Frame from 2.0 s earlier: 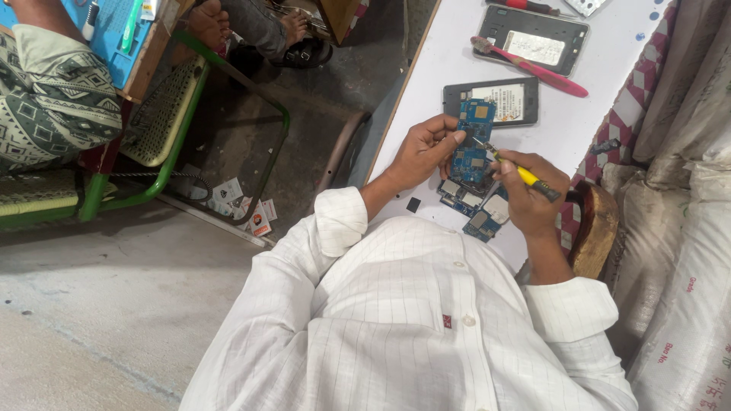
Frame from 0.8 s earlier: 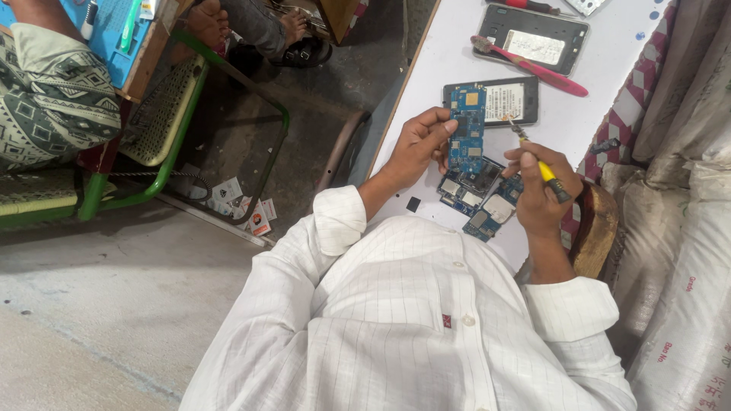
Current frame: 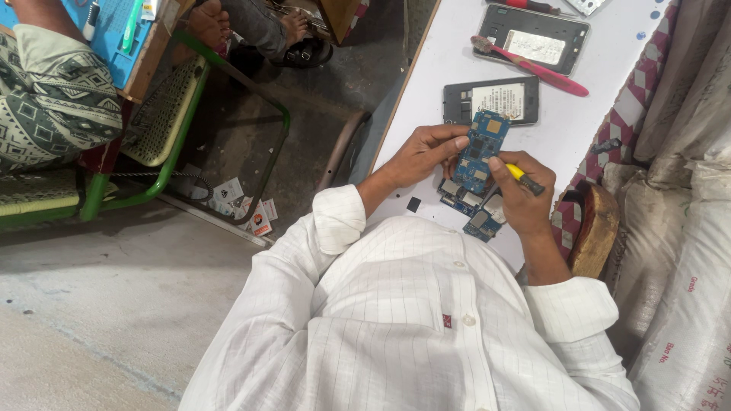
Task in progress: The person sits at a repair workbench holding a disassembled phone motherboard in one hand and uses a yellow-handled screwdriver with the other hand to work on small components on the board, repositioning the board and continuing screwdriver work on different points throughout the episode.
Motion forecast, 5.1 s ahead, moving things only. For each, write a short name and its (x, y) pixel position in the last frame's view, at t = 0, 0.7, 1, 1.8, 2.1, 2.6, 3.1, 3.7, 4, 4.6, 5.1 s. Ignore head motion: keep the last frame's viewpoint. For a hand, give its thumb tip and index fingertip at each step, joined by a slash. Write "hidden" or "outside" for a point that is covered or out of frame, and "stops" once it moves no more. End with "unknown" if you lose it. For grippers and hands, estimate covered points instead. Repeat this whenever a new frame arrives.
yellow-handled screwdriver: (512, 169) (516, 169) (515, 169) (507, 173) (506, 172) (503, 174) (499, 177) (501, 173) stops
right hand: (493, 163)/(489, 159) (497, 160)/(494, 162) (495, 160)/(494, 161) (486, 165)/(484, 168) (484, 167)/(484, 169) (479, 176)/(484, 175) (474, 177)/(481, 178) (483, 175)/(482, 172) (484, 170)/(482, 171) stops

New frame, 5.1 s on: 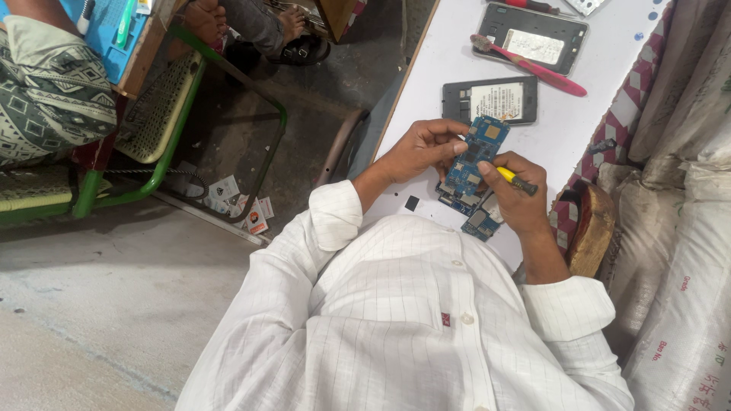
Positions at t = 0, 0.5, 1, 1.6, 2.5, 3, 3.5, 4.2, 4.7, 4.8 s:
blue phone motherboard: (476, 154) (476, 154) (474, 144) (472, 136) (468, 141) (468, 139) (471, 138) (466, 138) (470, 145) (470, 145)
yellow-handled screwdriver: (503, 171) (502, 171) (518, 167) (504, 182) (504, 181) (506, 177) (515, 175) (507, 177) (514, 177) (518, 177)
left hand: (462, 146)/(474, 136) (462, 147)/(475, 137) (460, 136)/(468, 133) (459, 130)/(466, 126) (454, 134)/(463, 130) (455, 132)/(462, 126) (459, 134)/(466, 130) (453, 132)/(461, 126) (458, 140)/(466, 132) (456, 140)/(465, 132)
right hand: (482, 166)/(480, 171) (482, 167)/(480, 172) (503, 159)/(497, 153) (491, 173)/(487, 158) (496, 175)/(490, 159) (497, 170)/(492, 156) (502, 167)/(496, 155) (497, 171)/(492, 158) (503, 167)/(494, 160) (507, 166)/(498, 160)

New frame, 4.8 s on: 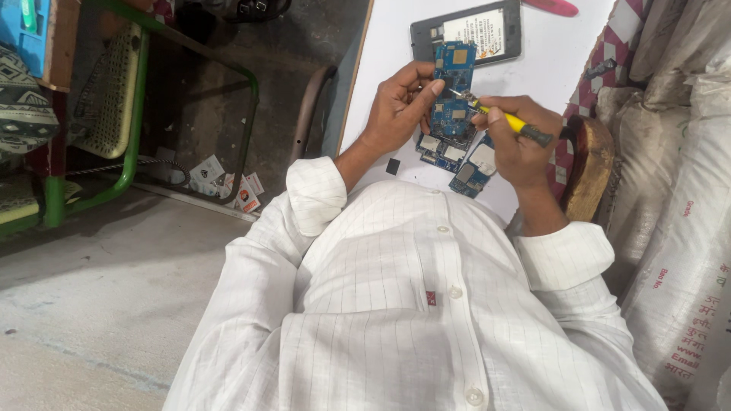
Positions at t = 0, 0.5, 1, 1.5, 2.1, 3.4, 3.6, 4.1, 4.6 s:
blue phone motherboard: (453, 89) (445, 75) (452, 75) (454, 75) (453, 71) (454, 74) (455, 77) stops
yellow-handled screwdriver: (507, 119) (489, 128) (492, 123) (481, 123) (472, 129) (478, 127) (483, 127) (506, 113) (510, 110)
left hand: (437, 85)/(446, 74) (430, 72)/(438, 65) (437, 72)/(443, 65) (441, 74)/(442, 70) (439, 70)/(440, 68) (442, 73)/(442, 67) stops
right hand: (495, 108)/(485, 102) (478, 119)/(471, 108) (479, 115)/(472, 101) (469, 114)/(467, 99) (462, 120)/(459, 106) (468, 119)/(463, 106) (471, 118)/(466, 106) (493, 103)/(485, 96) (497, 100)/(489, 93)

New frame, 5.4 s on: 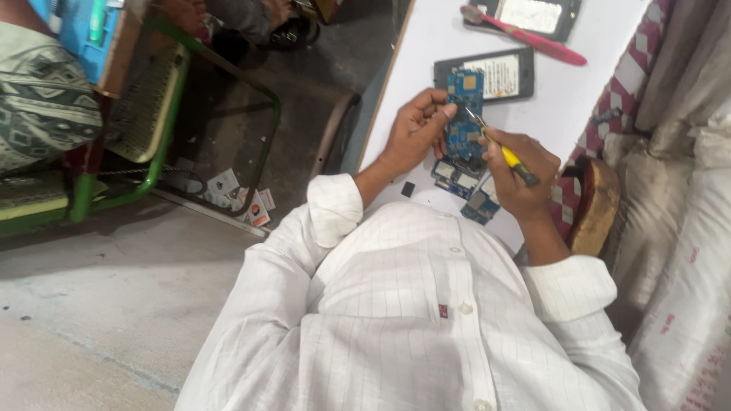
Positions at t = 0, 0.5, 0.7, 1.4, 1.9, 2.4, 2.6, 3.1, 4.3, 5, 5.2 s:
yellow-handled screwdriver: (506, 152) (505, 154) (502, 155) (515, 151) (514, 153) (525, 147) (526, 146) (511, 154) (522, 149) (511, 153) (511, 154)
left hand: (452, 110)/(457, 104) (454, 108)/(459, 102) (454, 109)/(461, 104) (454, 109)/(460, 105) (456, 121)/(463, 110) (461, 122)/(466, 113) (461, 120)/(467, 111) (458, 114)/(466, 108) (460, 116)/(467, 109) (452, 112)/(459, 102) (454, 114)/(461, 104)
right hand: (494, 145)/(491, 130) (492, 145)/(487, 133) (488, 148)/(483, 135) (503, 139)/(497, 131) (503, 144)/(497, 133) (514, 138)/(507, 130) (515, 137)/(508, 131) (497, 145)/(490, 133) (507, 136)/(504, 139) (495, 145)/(492, 137) (495, 146)/(491, 137)

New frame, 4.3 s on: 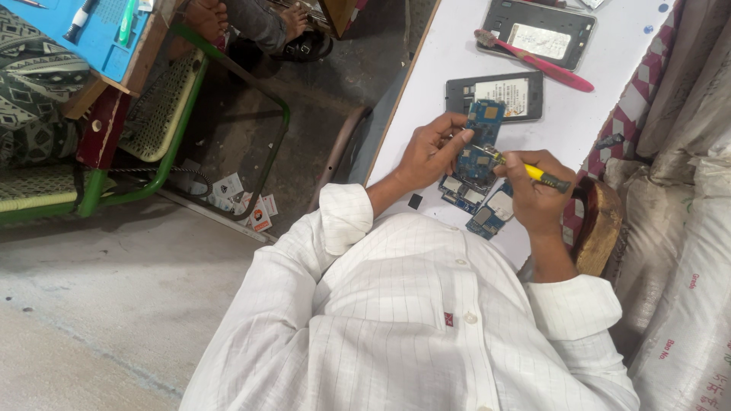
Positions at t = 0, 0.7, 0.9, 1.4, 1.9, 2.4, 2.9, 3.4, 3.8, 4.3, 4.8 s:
blue phone motherboard: (480, 140) (473, 131) (474, 135) (472, 130) (474, 126) (474, 126) (485, 154) (469, 156) (470, 157) (471, 152) (478, 147)
yellow-handled screwdriver: (527, 169) (516, 172) (516, 173) (524, 169) (507, 176) (545, 162) (512, 163) (498, 164) (499, 168) (494, 166) (501, 164)
left hand: (467, 133)/(474, 127) (459, 129)/(467, 120) (462, 131)/(469, 122) (460, 127)/(466, 119) (460, 124)/(464, 117) (460, 123)/(466, 116) (472, 148)/(484, 134) (460, 145)/(470, 133) (459, 148)/(468, 140) (459, 142)/(470, 135) (463, 143)/(474, 136)
right hand: (512, 156)/(509, 158) (500, 163)/(498, 156) (500, 164)/(497, 156) (509, 157)/(507, 152) (491, 165)/(490, 157) (530, 151)/(527, 142) (495, 158)/(492, 157) (483, 158)/(476, 159) (484, 161)/(477, 162) (478, 165)/(473, 158) (484, 161)/(481, 157)

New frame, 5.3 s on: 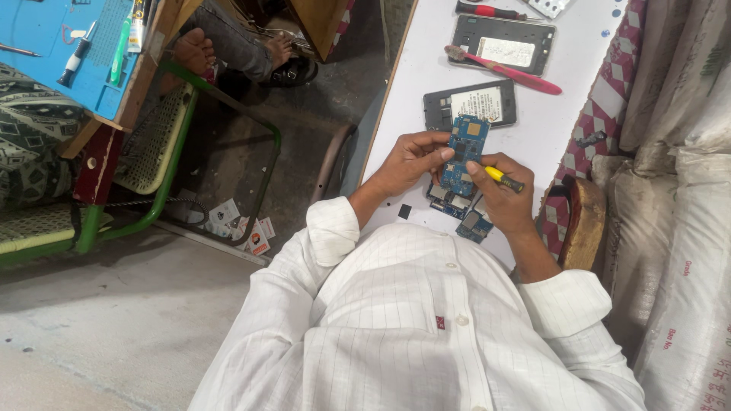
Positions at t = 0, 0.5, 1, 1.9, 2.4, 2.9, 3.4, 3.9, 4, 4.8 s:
right hand: (471, 167)/(469, 166) (465, 172)/(464, 161) (465, 171)/(466, 166) (466, 171)/(468, 174) (461, 180)/(463, 172) (461, 181)/(463, 181) (464, 174)/(465, 181) (463, 180)/(466, 183) (465, 177)/(468, 182) (478, 166)/(478, 167)

